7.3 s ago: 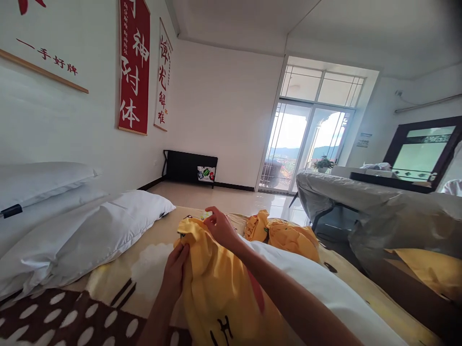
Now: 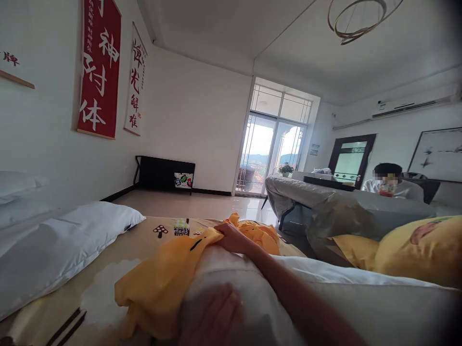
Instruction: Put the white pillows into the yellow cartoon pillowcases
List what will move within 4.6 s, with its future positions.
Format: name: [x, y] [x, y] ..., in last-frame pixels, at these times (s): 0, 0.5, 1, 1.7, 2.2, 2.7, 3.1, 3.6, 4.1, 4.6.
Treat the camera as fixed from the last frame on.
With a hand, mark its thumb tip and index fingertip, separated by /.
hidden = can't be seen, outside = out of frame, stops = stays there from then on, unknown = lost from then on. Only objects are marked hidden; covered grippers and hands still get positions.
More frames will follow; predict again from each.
yellow cartoon pillowcase: [165, 279] [176, 264] [191, 248] [180, 247] [179, 257] [173, 248] [178, 244] [185, 246] [185, 242] [197, 245]
white pillow: [310, 303] [329, 302] [313, 277] [325, 296] [314, 295] [308, 291] [304, 289] [302, 286] [299, 286] [294, 282]
left hand: [226, 325]/[236, 303] [235, 272]/[235, 248] [233, 285]/[230, 266] [212, 222]/[211, 228] [181, 218]/[184, 213] [191, 242]/[190, 234] [210, 235]/[205, 244] [226, 246]/[225, 256] [228, 235]/[224, 237] [263, 265]/[264, 258]
right hand: [215, 239]/[218, 244] [228, 221]/[236, 234] [247, 216]/[251, 226] [228, 270]/[227, 256] [223, 275]/[212, 247] [219, 267]/[204, 243] [218, 263]/[207, 244] [242, 271]/[232, 249] [244, 274]/[235, 250] [243, 255]/[242, 250]

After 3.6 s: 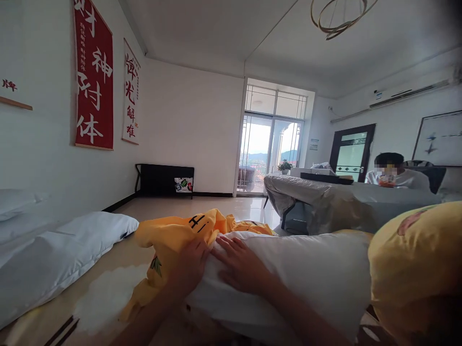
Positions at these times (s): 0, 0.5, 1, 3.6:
yellow cartoon pillowcase: [166, 250] [168, 246] [182, 248] [156, 300]
white pillow: [278, 284] [276, 283] [277, 280] [288, 290]
left hand: [206, 248]/[206, 258] [210, 237]/[207, 239] [245, 265]/[248, 258] [79, 291]/[108, 279]
right hand: [222, 271]/[213, 250] [225, 275]/[217, 251] [228, 255]/[228, 251] [189, 269]/[180, 268]

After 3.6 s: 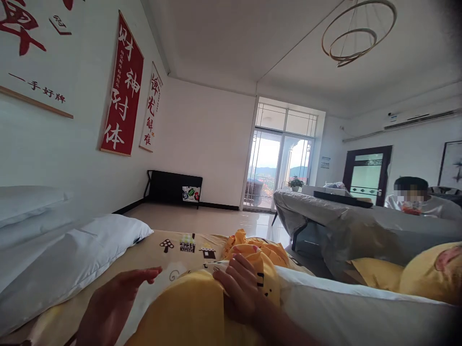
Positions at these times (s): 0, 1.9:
yellow cartoon pillowcase: [195, 308] [212, 273]
white pillow: [332, 312] [323, 311]
left hand: [124, 289]/[145, 282] [173, 292]/[171, 284]
right hand: [224, 280]/[215, 278] [186, 287]/[183, 285]

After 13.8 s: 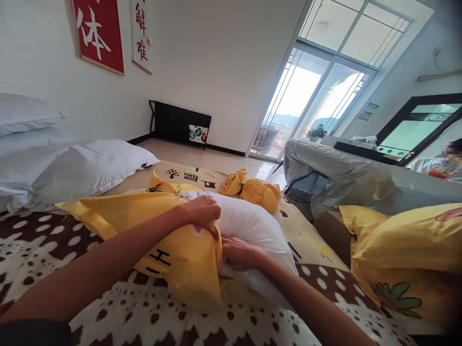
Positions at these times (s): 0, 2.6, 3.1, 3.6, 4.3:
yellow cartoon pillowcase: [159, 240] [134, 184] [122, 203] [124, 204] [137, 202]
white pillow: [242, 235] [235, 222] [235, 232] [242, 233] [242, 233]
left hand: [218, 234]/[207, 225] [117, 193]/[120, 193] [71, 184]/[64, 177] [62, 173]/[36, 173] [52, 173]/[34, 172]
right hand: [225, 260]/[212, 260] [209, 178]/[201, 165] [197, 205]/[184, 197] [195, 175]/[191, 170] [219, 148]/[214, 154]

